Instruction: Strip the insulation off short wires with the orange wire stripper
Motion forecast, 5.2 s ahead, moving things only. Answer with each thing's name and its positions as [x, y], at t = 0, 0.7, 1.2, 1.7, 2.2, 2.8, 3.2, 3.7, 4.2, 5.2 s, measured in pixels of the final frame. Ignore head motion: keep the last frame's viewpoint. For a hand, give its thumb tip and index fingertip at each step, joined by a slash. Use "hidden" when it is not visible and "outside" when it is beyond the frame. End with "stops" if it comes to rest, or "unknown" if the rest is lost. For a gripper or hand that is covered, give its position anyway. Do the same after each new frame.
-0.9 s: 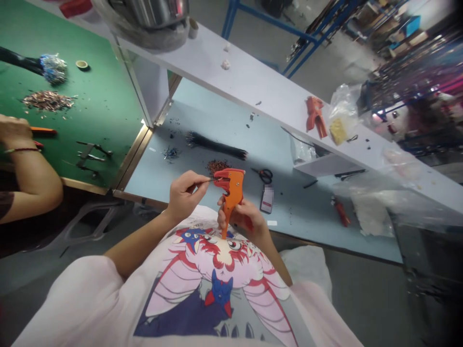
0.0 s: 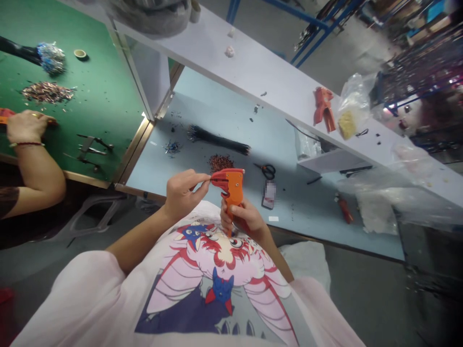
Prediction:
orange wire stripper: [232, 189] [248, 174] [246, 173] [239, 158] [240, 169] [236, 174] [231, 181] stops
short black wire: [203, 182] [205, 189] [209, 191] [189, 169] [196, 169] [197, 168] [197, 168] [198, 172] stops
left hand: [208, 182]/[211, 181] [210, 187]/[214, 186] [211, 189]/[211, 191] [191, 171]/[193, 170] [199, 170]/[198, 172] [200, 169]/[202, 168] [200, 169]/[201, 169] [201, 173]/[201, 173] stops
right hand: [231, 209]/[227, 211] [232, 195]/[232, 188] [227, 186]/[229, 184] [238, 171]/[240, 165] [235, 181]/[237, 173] [230, 199]/[227, 179] [230, 206]/[219, 194] [228, 208]/[217, 196] [224, 207]/[216, 197] [225, 206]/[219, 199]

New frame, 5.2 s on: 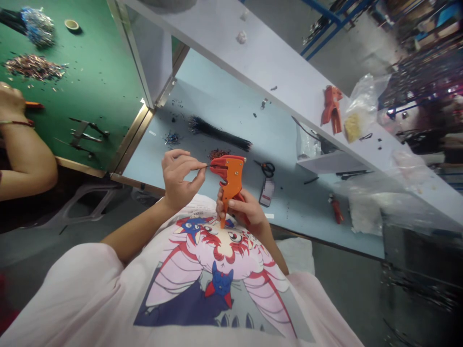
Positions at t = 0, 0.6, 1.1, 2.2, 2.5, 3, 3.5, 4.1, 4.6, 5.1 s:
orange wire stripper: [232, 178] [232, 178] [231, 179] [243, 172] [236, 164] [238, 161] [225, 168] [224, 171] [228, 179] [221, 178]
short black wire: [203, 168] [201, 167] [201, 168] [203, 172] [206, 180] [185, 169] [198, 165] [198, 159] [204, 162] [204, 171]
left hand: [203, 169]/[205, 168] [203, 169]/[204, 169] [204, 170]/[205, 168] [206, 171]/[208, 171] [209, 179]/[210, 180] [186, 172]/[186, 171] [200, 168]/[197, 164] [200, 164]/[196, 160] [206, 164]/[201, 161] [209, 174]/[206, 174]
right hand: [228, 203]/[221, 196] [227, 203]/[220, 195] [225, 200]/[220, 196] [229, 182]/[233, 175] [220, 177]/[224, 171] [230, 168]/[233, 161] [221, 182]/[223, 180] [220, 175]/[215, 172] [221, 191]/[218, 181] [223, 189]/[212, 184]

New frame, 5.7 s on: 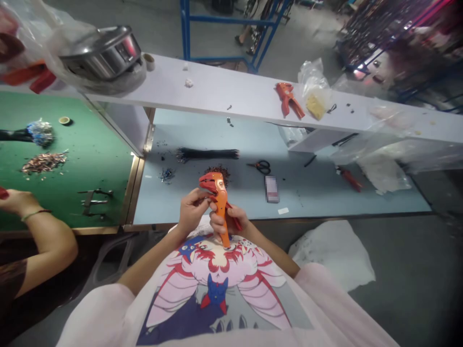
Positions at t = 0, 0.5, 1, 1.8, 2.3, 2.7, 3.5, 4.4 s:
orange wire stripper: [221, 197] [217, 188] [219, 185] [220, 187] [219, 189] [219, 185] [221, 183] [229, 194]
short black wire: [205, 196] [206, 195] [205, 194] [207, 193] [207, 195] [206, 190] [209, 189] [186, 192]
left hand: [210, 199]/[212, 199] [210, 196]/[213, 196] [209, 194]/[212, 193] [214, 193]/[212, 193] [214, 196]/[212, 196] [214, 191]/[213, 192] [216, 189]/[216, 189] [187, 194]/[189, 197]
right hand: [229, 210]/[216, 207] [229, 205]/[217, 204] [223, 199]/[217, 202] [231, 204]/[217, 205] [227, 203]/[217, 208] [221, 195]/[218, 202] [223, 192]/[221, 199] [223, 202]/[224, 203]

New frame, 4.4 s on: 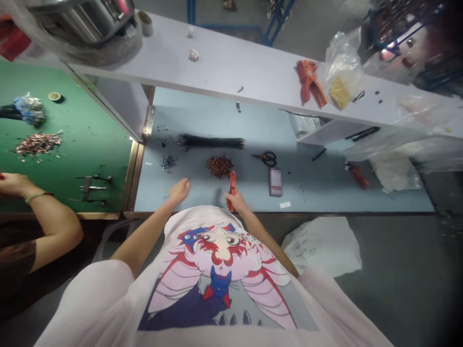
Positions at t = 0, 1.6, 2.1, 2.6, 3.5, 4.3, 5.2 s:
orange wire stripper: [232, 187] [212, 202] stops
short black wire: [187, 181] [205, 191] [205, 192] [192, 197] [214, 193] [216, 190] [200, 200]
left hand: [188, 183]/[190, 186] [203, 195]/[207, 195] [199, 195]/[200, 198] [183, 199]/[184, 202] [212, 199]/[212, 201] [195, 200]/[196, 201] [191, 200]/[191, 189]

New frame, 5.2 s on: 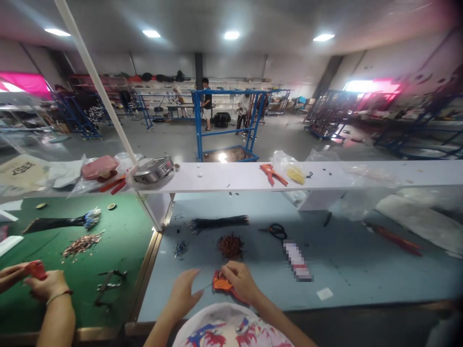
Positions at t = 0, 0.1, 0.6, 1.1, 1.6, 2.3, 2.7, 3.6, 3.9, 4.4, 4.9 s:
orange wire stripper: [224, 285] [224, 285] [224, 285] [224, 285] [229, 286] [257, 266] [271, 262] [263, 272] [269, 261] [267, 270] [269, 270]
short black wire: [211, 283] [215, 272] [221, 273] [223, 288] [215, 298] [228, 270] [243, 260] [237, 266] [233, 270] [237, 267] [243, 268]
left hand: [203, 290]/[203, 275] [214, 294]/[212, 268] [221, 281]/[223, 276] [224, 291]/[223, 295] [219, 303]/[222, 303] [234, 269]/[232, 271] [249, 260]/[247, 260] [241, 267]/[241, 266] [237, 270]/[237, 267] [240, 268]/[242, 268] [246, 268]/[249, 269]
right hand: [222, 265]/[221, 280] [217, 271]/[217, 286] [220, 272]/[221, 281] [222, 282]/[227, 296] [236, 289]/[236, 274] [265, 291]/[258, 271] [286, 300]/[270, 278] [273, 290]/[264, 277] [277, 287]/[263, 267] [280, 294]/[263, 281] [283, 290]/[267, 286]

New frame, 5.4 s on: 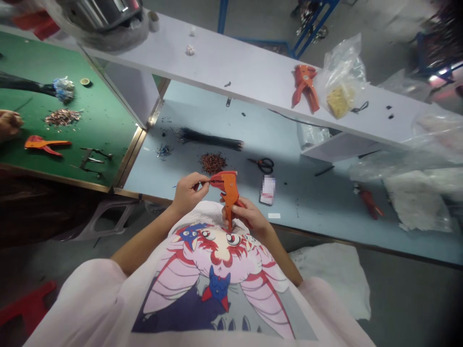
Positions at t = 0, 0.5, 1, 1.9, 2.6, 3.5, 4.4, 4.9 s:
orange wire stripper: [230, 191] [228, 190] [241, 182] [224, 192] [239, 188] [236, 193] [234, 188] [235, 187]
short black wire: [205, 183] [203, 182] [202, 181] [198, 176] [202, 181] [206, 185] stops
left hand: [207, 183]/[210, 184] [206, 184]/[210, 185] [206, 181]/[208, 182] [201, 177]/[202, 176] [206, 182]/[207, 181] [208, 187]/[211, 187] stops
right hand: [232, 208]/[223, 201] [229, 209]/[225, 208] [238, 203]/[228, 193] [221, 196]/[221, 195] [243, 208]/[229, 199] [241, 216]/[228, 205] [238, 209]/[227, 205] [237, 210]/[234, 208]

